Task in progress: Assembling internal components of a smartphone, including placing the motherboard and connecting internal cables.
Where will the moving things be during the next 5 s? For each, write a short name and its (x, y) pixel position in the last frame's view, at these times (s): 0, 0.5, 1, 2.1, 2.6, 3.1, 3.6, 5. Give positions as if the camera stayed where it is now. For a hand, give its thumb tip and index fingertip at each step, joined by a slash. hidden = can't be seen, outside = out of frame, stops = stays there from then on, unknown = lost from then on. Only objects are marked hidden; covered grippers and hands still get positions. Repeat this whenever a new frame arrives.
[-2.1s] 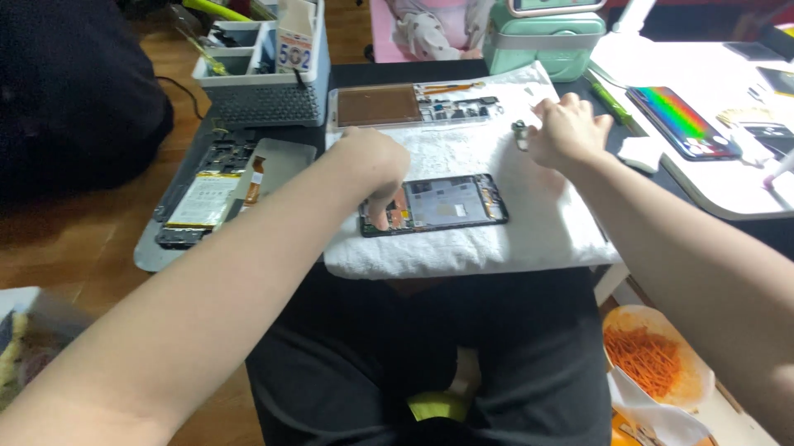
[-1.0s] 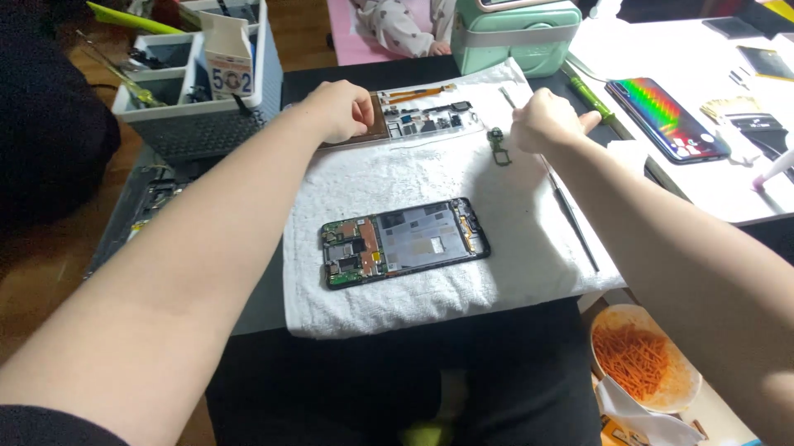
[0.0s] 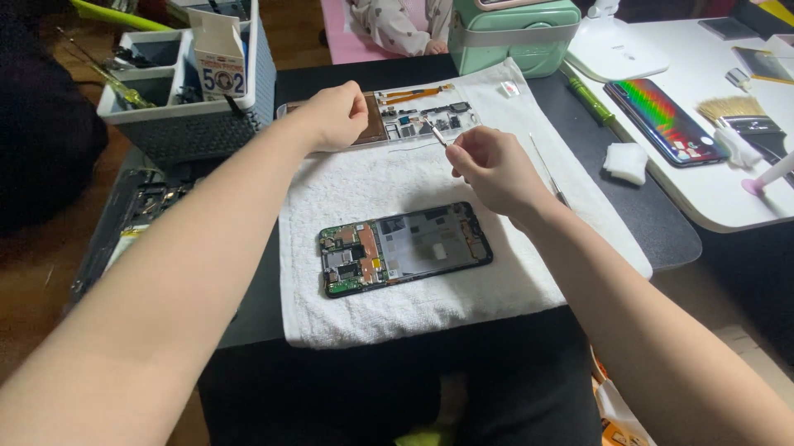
small metal screwdriver: (439, 135) (365, 175) hidden (345, 218) (334, 216) (338, 215) (344, 216) (354, 219)
left hand: (362, 121)/(360, 121) (335, 166)/(330, 152) (332, 221)/(333, 209) (330, 221)/(327, 208) (318, 218)/(316, 207) (323, 216)/(320, 207) (326, 221)/(321, 212) (344, 220)/(332, 210)
right hand: (448, 149)/(448, 159) (380, 173)/(375, 167) (332, 210)/(340, 213) (345, 185)/(342, 214) (330, 193)/(332, 221) (338, 200)/(333, 218) (334, 207)/(331, 223) (332, 211)/(340, 232)

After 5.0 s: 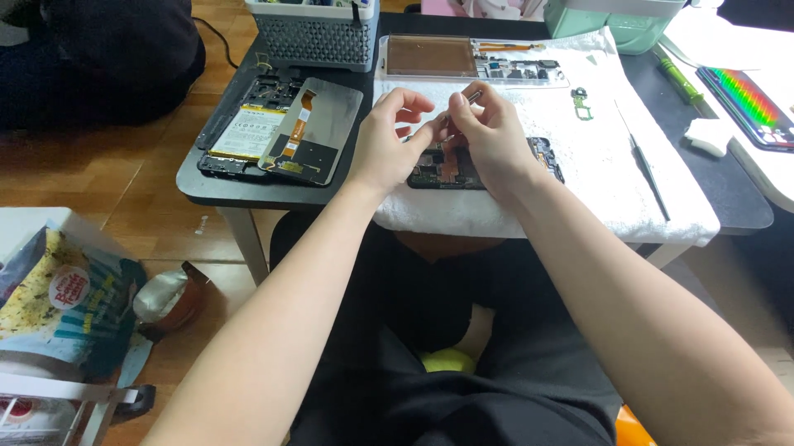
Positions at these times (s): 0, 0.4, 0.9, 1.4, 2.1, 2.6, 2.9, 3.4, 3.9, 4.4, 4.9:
small metal screwdriver: (462, 105) (464, 110) (457, 126) (451, 133) (445, 136) hidden hidden hidden hidden hidden hidden
left hand: (441, 121)/(433, 110) (397, 153)/(424, 126) (404, 164)/(440, 125) (409, 167)/(441, 128) (408, 168)/(439, 129) (408, 167)/(441, 133) (419, 169)/(440, 142) (443, 174)/(434, 150) (445, 181)/(432, 147) (443, 184)/(432, 148) (440, 186)/(433, 144)
right hand: (447, 91)/(444, 117) (446, 111)/(448, 130) (429, 140)/(438, 154) (432, 147)/(434, 154) (430, 151)/(432, 157) (427, 149)/(442, 153) (429, 148)/(436, 158) (425, 145)/(437, 154) (419, 149)/(427, 153) (434, 158)/(442, 157) (443, 149)/(446, 152)

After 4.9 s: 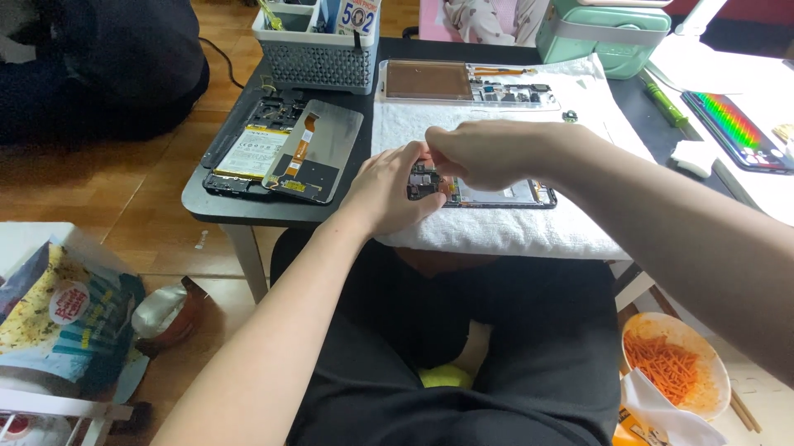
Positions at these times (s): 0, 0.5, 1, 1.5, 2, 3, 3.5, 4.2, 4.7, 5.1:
left hand: (439, 203)/(432, 162) (440, 203)/(431, 165) (442, 202)/(434, 164) (438, 203)/(434, 161) (439, 202)/(432, 160) (438, 203)/(432, 150) (435, 204)/(430, 154) (438, 203)/(428, 146) (444, 203)/(431, 144) (459, 209)/(433, 145)
right hand: (442, 167)/(446, 170) (441, 175)/(444, 176) (441, 172)/(435, 169) (420, 172)/(456, 177) (436, 174)/(435, 173) (425, 176)/(454, 180) (442, 178)/(441, 177) (427, 188)/(445, 186) (424, 182)/(445, 185) (436, 160)/(455, 169)

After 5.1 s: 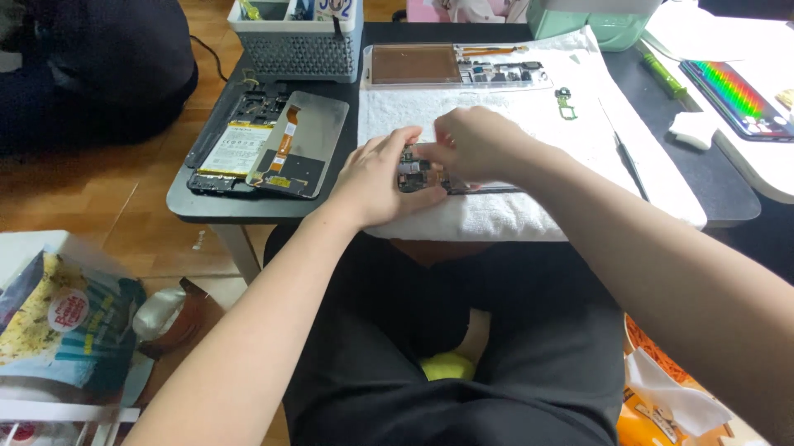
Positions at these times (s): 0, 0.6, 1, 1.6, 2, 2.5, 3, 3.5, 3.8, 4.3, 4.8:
small green circuit board: (564, 103) (564, 103) (564, 103) (567, 88) (587, 157) (572, 167) (569, 165) (568, 168) (565, 166) (569, 166) (584, 167)
pink and white toothbrush: hidden hidden hidden outside outside outside outside (740, 148) (721, 113) (661, 161) (669, 153)
left hand: (448, 198)/(420, 133) (435, 183)/(421, 105) (446, 171)/(431, 122) (544, 99)/(517, 86) (594, 127)/(622, 148) (578, 134)/(598, 156) (569, 126)/(596, 150) (572, 133)/(595, 155) (570, 125)/(588, 152) (564, 129)/(604, 153) (588, 155)/(610, 143)
right hand: (422, 148)/(443, 156) (627, 126)/(633, 128) (603, 130)/(611, 128) (564, 98)/(575, 107) outside outside outside outside (707, 166)/(734, 139) (694, 154)/(709, 173) (703, 140)/(726, 159)

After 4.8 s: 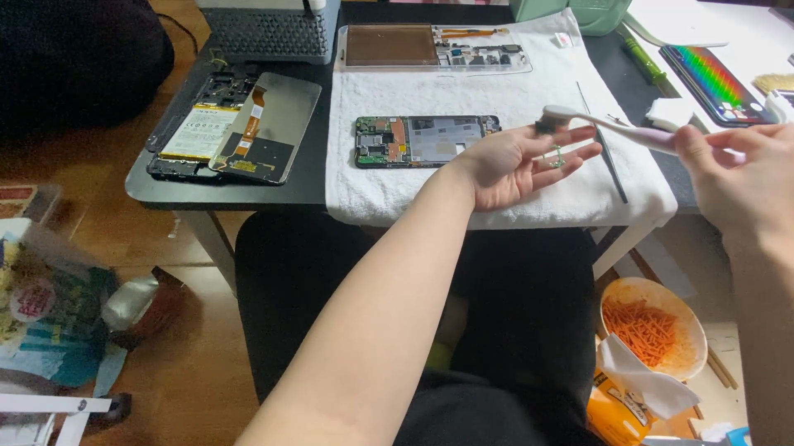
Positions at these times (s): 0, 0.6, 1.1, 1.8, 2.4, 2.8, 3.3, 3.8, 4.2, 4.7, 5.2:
small green circuit board: (555, 149) (555, 146) (554, 146) (553, 143) (547, 133) (551, 136) (541, 136) (546, 157) (545, 150) (528, 157) (513, 164)
pink and white toothbrush: (641, 135) (647, 123) (642, 133) (667, 130) (649, 150) (658, 152) (636, 172) (648, 139) (650, 117) (679, 112) (586, 156)
left hand: (560, 137)/(584, 125) (562, 141)/(555, 124) (553, 146)/(574, 121) (556, 156)/(564, 122) (548, 137)/(578, 128) (552, 127)/(583, 128) (542, 126)/(565, 129) (555, 149)/(588, 138) (547, 142)/(568, 137) (530, 83)/(561, 127) (478, 96)/(572, 117)
right hand: (677, 122)/(699, 142) (692, 108)/(717, 130) (695, 118)/(711, 147) (734, 109)/(748, 129) (701, 132)/(719, 152) (715, 140)/(730, 161) (680, 152)/(706, 171) (693, 118)/(719, 142) (709, 94)/(727, 120) (747, 127)/(726, 158) (628, 151)/(654, 174)

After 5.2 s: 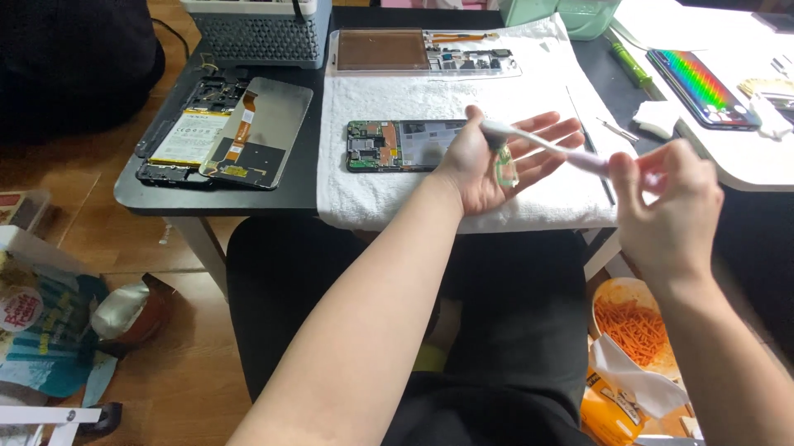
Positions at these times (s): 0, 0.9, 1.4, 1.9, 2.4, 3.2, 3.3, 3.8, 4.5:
small green circuit board: (504, 166) (509, 164) (515, 170) (511, 157) (522, 155) (525, 174) (523, 168) (528, 169) (521, 163)
pink and white toothbrush: (574, 157) (587, 168) (608, 176) (617, 189) (654, 166) (630, 162) (636, 149) (640, 168) (628, 141)
left hand: (469, 98)/(561, 119) (479, 97)/(563, 123) (491, 96)/(570, 129) (487, 97)/(568, 131) (491, 98)/(568, 131) (500, 100)/(575, 140) (497, 96)/(574, 136) (507, 98)/(578, 144) (497, 97)/(575, 141)
right hand: (615, 153)/(641, 175) (630, 161)/(644, 183) (656, 162)/(675, 184) (662, 173)/(685, 197) (721, 149)/(731, 177) (683, 133)/(703, 162) (700, 118)/(720, 144) (691, 142)/(719, 175) (689, 110)/(718, 143)

